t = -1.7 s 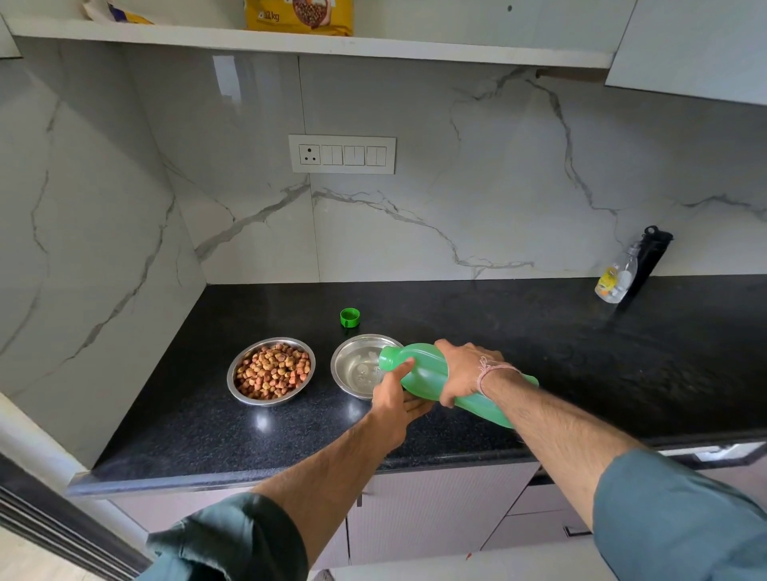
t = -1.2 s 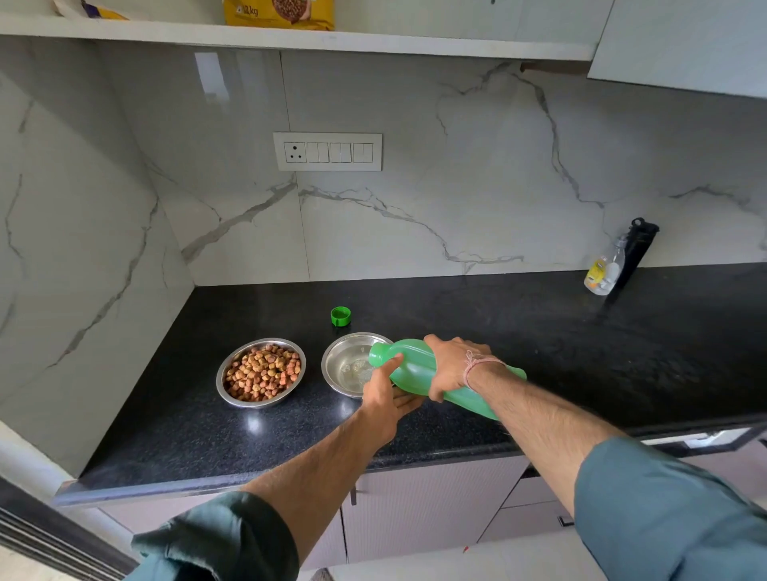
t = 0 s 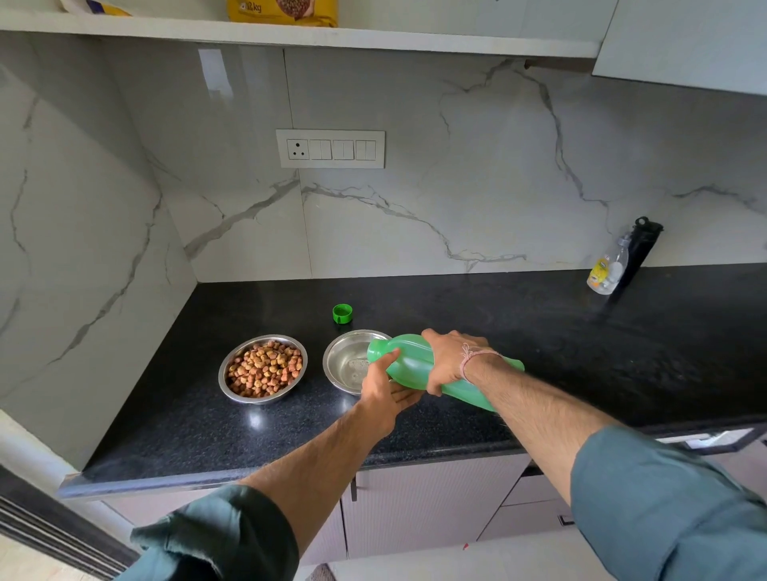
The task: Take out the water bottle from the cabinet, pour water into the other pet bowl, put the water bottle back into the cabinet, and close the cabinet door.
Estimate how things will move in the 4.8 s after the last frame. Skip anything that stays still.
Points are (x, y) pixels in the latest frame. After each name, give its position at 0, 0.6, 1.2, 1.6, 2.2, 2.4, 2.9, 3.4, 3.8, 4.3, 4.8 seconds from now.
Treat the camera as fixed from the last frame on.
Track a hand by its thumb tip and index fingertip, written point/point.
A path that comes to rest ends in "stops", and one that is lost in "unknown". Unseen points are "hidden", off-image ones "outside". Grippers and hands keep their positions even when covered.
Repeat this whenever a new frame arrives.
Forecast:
green plastic water bottle: (440, 369) (440, 368) (440, 364) (441, 363) (437, 365) (436, 364) (438, 348) (417, 300) (393, 280) (365, 284) (364, 277)
green bottle cap: (343, 314) (343, 314) (343, 314) (343, 314) (343, 314) (343, 314) (343, 314) (343, 314) (343, 308) (342, 315) (334, 272)
left hand: (404, 353)/(411, 368) (401, 352)/(409, 367) (401, 349)/(408, 365) (402, 349)/(408, 365) (402, 341)/(402, 352) (406, 338)/(399, 349) (406, 334)/(406, 345) (351, 307)/(341, 310) (348, 309)/(335, 306) (350, 315)/(337, 306) (339, 277)/(333, 267)
right hand: (435, 397)/(427, 342) (434, 397)/(426, 341) (435, 392)/(427, 338) (435, 391)/(426, 337) (429, 387)/(427, 332) (429, 386)/(428, 332) (435, 372)/(431, 321) (399, 318)/(422, 288) (378, 298)/(402, 270) (349, 301)/(374, 278) (349, 276)/(378, 241)

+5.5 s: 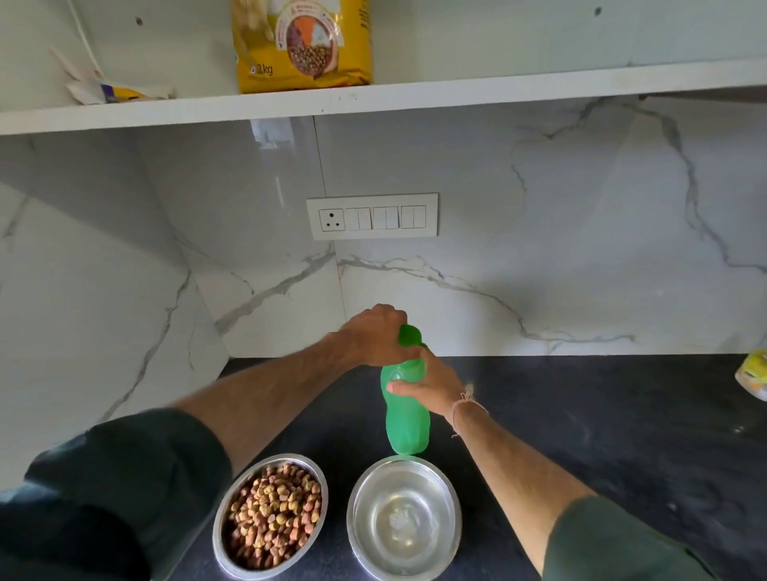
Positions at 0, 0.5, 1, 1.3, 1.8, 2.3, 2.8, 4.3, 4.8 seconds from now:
green plastic water bottle: (405, 399) (406, 399) (405, 400) (405, 401) (407, 401) (408, 398) (408, 396) (460, 289) outside
green bottle cap: (407, 337) (412, 346) (411, 347) (414, 346) (413, 351) (412, 346) (412, 346) (452, 162) hidden
left hand: (424, 349)/(401, 332) (420, 363)/(423, 324) (408, 354)/(418, 339) (414, 355)/(417, 336) (413, 368)/(423, 339) (416, 368)/(415, 343) (420, 356)/(406, 343) (474, 188)/(427, 137) (550, 122)/(448, 25)
right hand: (384, 388)/(401, 361) (386, 386)/(400, 362) (386, 386)/(401, 362) (387, 386)/(401, 361) (388, 387)/(403, 364) (388, 388)/(401, 368) (386, 390)/(400, 368) (420, 344)/(446, 297) outside

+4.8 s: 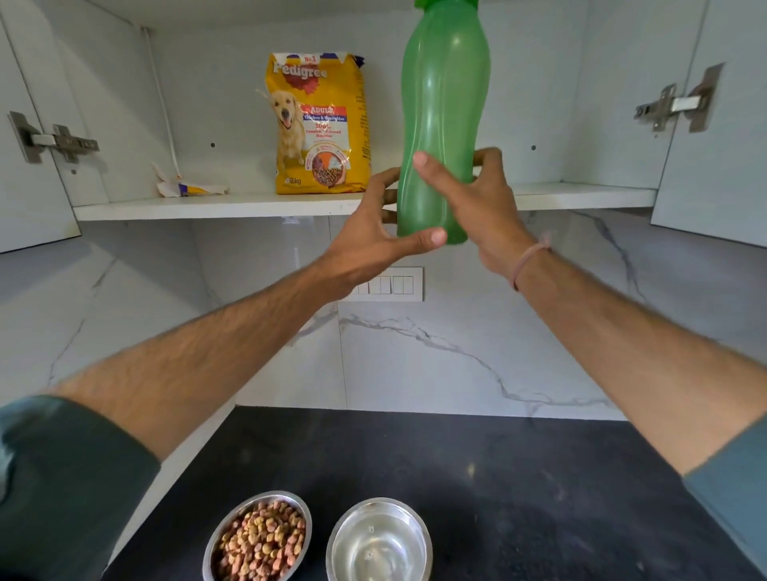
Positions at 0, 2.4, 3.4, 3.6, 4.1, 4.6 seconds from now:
green plastic water bottle: (441, 117) (422, 114) (426, 108) stops
green bottle cap: (446, 4) hidden (424, 24) stops
cabinet door with instruction sheet: (723, 126) (723, 126) (723, 126) (723, 126) outside outside
left hand: (449, 232)/(402, 175) (421, 186)/(387, 167) (469, 381)/(456, 366) (626, 450)/(598, 429) unknown
right hand: (414, 157)/(453, 158) (412, 163)/(452, 153) (535, 282)/(552, 260) (678, 276)/(683, 247) unknown

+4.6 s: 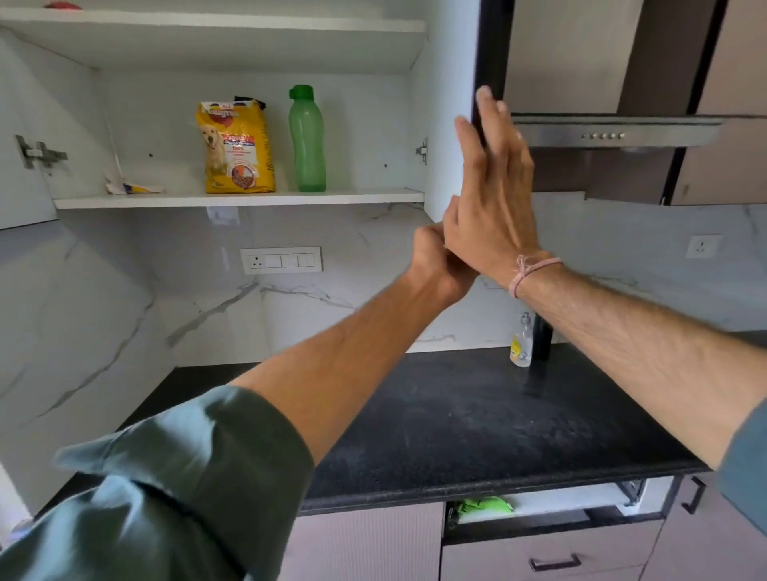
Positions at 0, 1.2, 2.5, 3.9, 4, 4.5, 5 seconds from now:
cabinet door with instruction sheet: (467, 96) (327, 153) (320, 114) (206, 118) stops
cabinet door with small label: (22, 162) (22, 162) (22, 162) outside outside outside (85, 124)
left hand: (459, 224)/(488, 213) (256, 190)/(236, 177) (262, 190)/(246, 182) outside outside (54, 235)/(35, 225) (173, 220)/(144, 223)
right hand: (465, 197)/(463, 119) (297, 220)/(286, 177) (299, 221)/(290, 179) outside outside (36, 230)/(29, 164) (194, 220)/(185, 165)

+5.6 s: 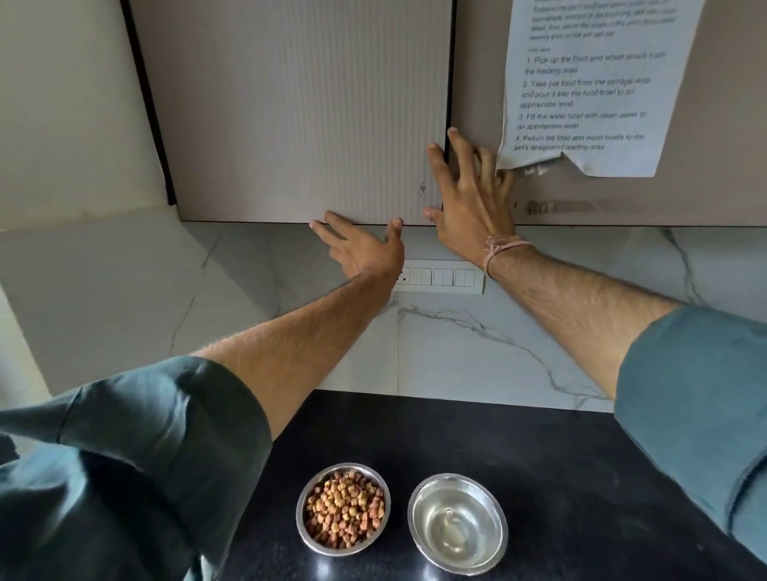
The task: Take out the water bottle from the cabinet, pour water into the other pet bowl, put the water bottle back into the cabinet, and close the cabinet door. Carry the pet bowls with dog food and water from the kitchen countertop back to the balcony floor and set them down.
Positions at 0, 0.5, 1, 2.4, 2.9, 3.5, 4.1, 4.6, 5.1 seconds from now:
steel bowl of dog food: (343, 509) (343, 509) (343, 509) (344, 506) (326, 528) outside outside hidden hidden
steel water bowl: (457, 523) (457, 523) (457, 523) (455, 521) (437, 530) outside outside outside outside
cabinet door with small label: (306, 105) (305, 114) (303, 137) (303, 137) (303, 137) (303, 137) hidden hidden hidden
left hand: (396, 219)/(326, 216) (396, 219)/(329, 215) (370, 284)/(323, 265) (321, 540)/(316, 524) (304, 564)/(294, 545) outside unknown
right hand: (431, 220)/(440, 152) (431, 217)/(440, 155) (442, 272)/(453, 231) (495, 540)/(497, 533) (479, 554)/(477, 542) outside outside outside outside

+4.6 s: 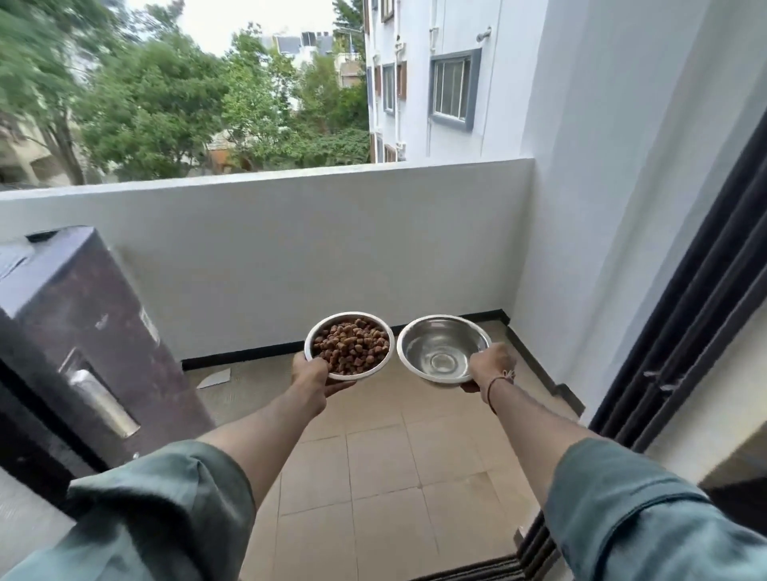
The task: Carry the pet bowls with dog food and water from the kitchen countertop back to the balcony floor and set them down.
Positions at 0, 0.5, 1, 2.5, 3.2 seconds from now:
steel bowl of dog food: (349, 345) (333, 305) (342, 285) (368, 399) (371, 406)
steel water bowl: (443, 349) (413, 293) (412, 281) (409, 374) (409, 382)
left hand: (323, 373)/(322, 351) (313, 330)/(307, 316) (327, 308)/(319, 297) (361, 403)/(357, 402) (365, 408)/(359, 408)
right hand: (476, 365)/(481, 359) (438, 298)/(444, 293) (432, 288)/(435, 286) (424, 381)/(426, 379) (423, 389)/(427, 389)

